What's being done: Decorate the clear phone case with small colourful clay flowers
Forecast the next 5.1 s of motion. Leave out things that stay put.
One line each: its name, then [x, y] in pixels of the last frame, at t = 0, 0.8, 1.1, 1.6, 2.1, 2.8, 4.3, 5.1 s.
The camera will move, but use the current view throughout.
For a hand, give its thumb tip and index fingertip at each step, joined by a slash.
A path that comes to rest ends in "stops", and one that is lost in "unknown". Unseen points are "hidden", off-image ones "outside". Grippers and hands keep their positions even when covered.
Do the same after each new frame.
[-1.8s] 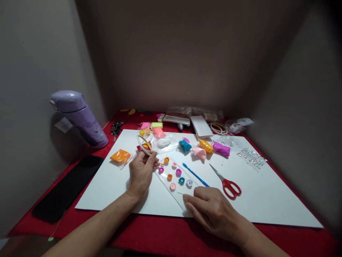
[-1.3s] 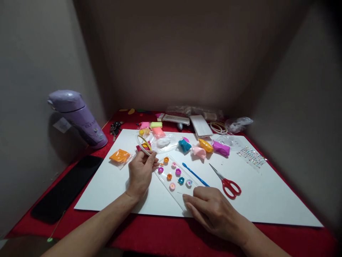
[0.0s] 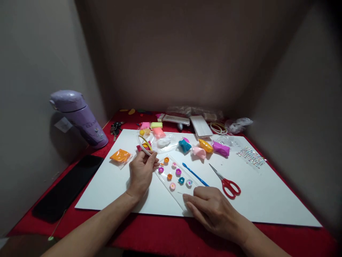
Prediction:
right hand: [190, 202]/[188, 205] [191, 202]/[188, 205] [191, 204]/[188, 208] [191, 202]/[189, 208] [190, 201]/[186, 204] [191, 203]/[191, 210] [191, 202]/[186, 202] [193, 194]/[190, 200]

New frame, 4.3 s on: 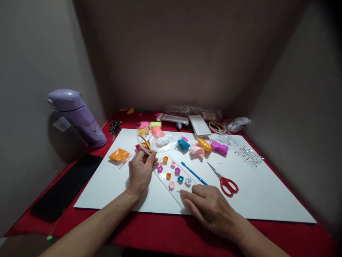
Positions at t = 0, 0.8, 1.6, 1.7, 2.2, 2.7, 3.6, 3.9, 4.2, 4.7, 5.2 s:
right hand: [190, 200]/[184, 200] [192, 192]/[188, 198] [237, 147]/[239, 149] [238, 149]/[235, 147] [198, 207]/[190, 208] [190, 198]/[185, 202] [191, 201]/[188, 207] [189, 202]/[187, 207] [190, 201]/[185, 205] [190, 202]/[186, 207] [191, 203]/[187, 208]

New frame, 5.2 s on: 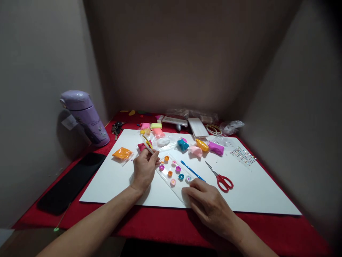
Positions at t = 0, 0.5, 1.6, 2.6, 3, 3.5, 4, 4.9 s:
roll of thin white tape: [149, 144] [149, 144] [203, 180] [203, 181] [221, 192] [226, 200] [218, 206] [207, 202]
clear bag of white clay: [164, 142] [164, 142] [176, 168] [170, 162] [161, 133] [169, 146] stops
left hand: [160, 151]/[158, 153] [159, 150]/[158, 153] [190, 197]/[196, 186] [163, 151]/[161, 161] [156, 130]/[157, 134] [167, 149]/[163, 153] [174, 177]/[175, 180] [198, 223]/[207, 195]
right hand: [191, 196]/[187, 201] [192, 198]/[187, 201] [214, 193]/[204, 197] [225, 187]/[218, 203] [238, 190]/[230, 201] [242, 189]/[227, 201] [233, 206]/[218, 205] [222, 225]/[212, 202]

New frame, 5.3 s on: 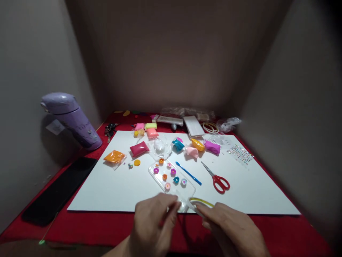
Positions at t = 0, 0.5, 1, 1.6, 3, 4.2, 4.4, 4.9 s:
roll of thin white tape: [205, 208] [205, 203] [207, 207] [209, 196] [203, 183] stops
left hand: [175, 207]/[182, 201] [175, 195]/[172, 204] [173, 199]/[171, 208] [166, 200]/[172, 198] [172, 205]/[180, 204] [173, 201]/[179, 199] stops
right hand: [210, 223]/[196, 207] [212, 231]/[196, 214] [205, 216]/[190, 206] [195, 201]/[188, 197] [191, 199]/[189, 202] [191, 198]/[189, 200] stops

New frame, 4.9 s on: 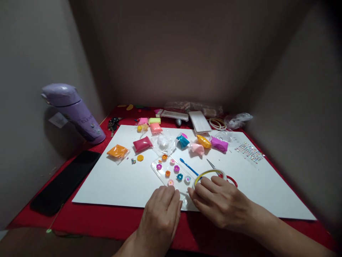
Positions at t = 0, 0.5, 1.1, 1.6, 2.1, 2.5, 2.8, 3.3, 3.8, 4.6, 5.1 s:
roll of thin white tape: [209, 181] [210, 182] [212, 182] [210, 184] [210, 184] [210, 183] [212, 184] [217, 190] [215, 189] stops
left hand: [179, 200]/[183, 198] [177, 200]/[180, 205] [177, 200]/[181, 206] [177, 201]/[181, 206] [175, 201]/[179, 210] [175, 202]/[178, 210] [175, 203]/[179, 209] [174, 203]/[178, 207] [174, 202]/[177, 209] [175, 201]/[181, 198] [176, 201]/[180, 195]
right hand: [197, 196]/[195, 197] [195, 197]/[193, 197] [198, 201]/[192, 194] [197, 204]/[190, 198] [200, 207]/[191, 201] [200, 207]/[191, 199] [202, 207]/[193, 203] [206, 218]/[193, 209] [204, 215]/[191, 206] [205, 213]/[191, 205] [204, 211]/[191, 202]

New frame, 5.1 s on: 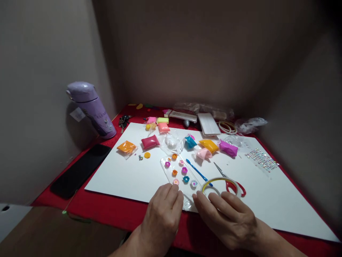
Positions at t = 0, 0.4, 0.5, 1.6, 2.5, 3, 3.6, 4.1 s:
roll of thin white tape: [221, 191] [222, 193] [221, 194] [218, 191] [220, 205] [217, 199] stops
red-handled scissors: [229, 182] [229, 182] [229, 182] [229, 182] [229, 182] [229, 182] [232, 178] [215, 229]
left hand: [181, 199]/[185, 194] [180, 199]/[185, 195] [181, 200]/[185, 196] [179, 201]/[185, 194] [174, 198]/[183, 192] [176, 199]/[183, 193] [174, 198]/[181, 203] [174, 197]/[180, 206]
right hand: [209, 212]/[196, 203] [208, 212]/[196, 203] [207, 212]/[195, 203] [203, 212]/[192, 202] [215, 220]/[202, 204] [235, 197]/[229, 188] [243, 183]/[235, 183] [226, 241]/[218, 232]

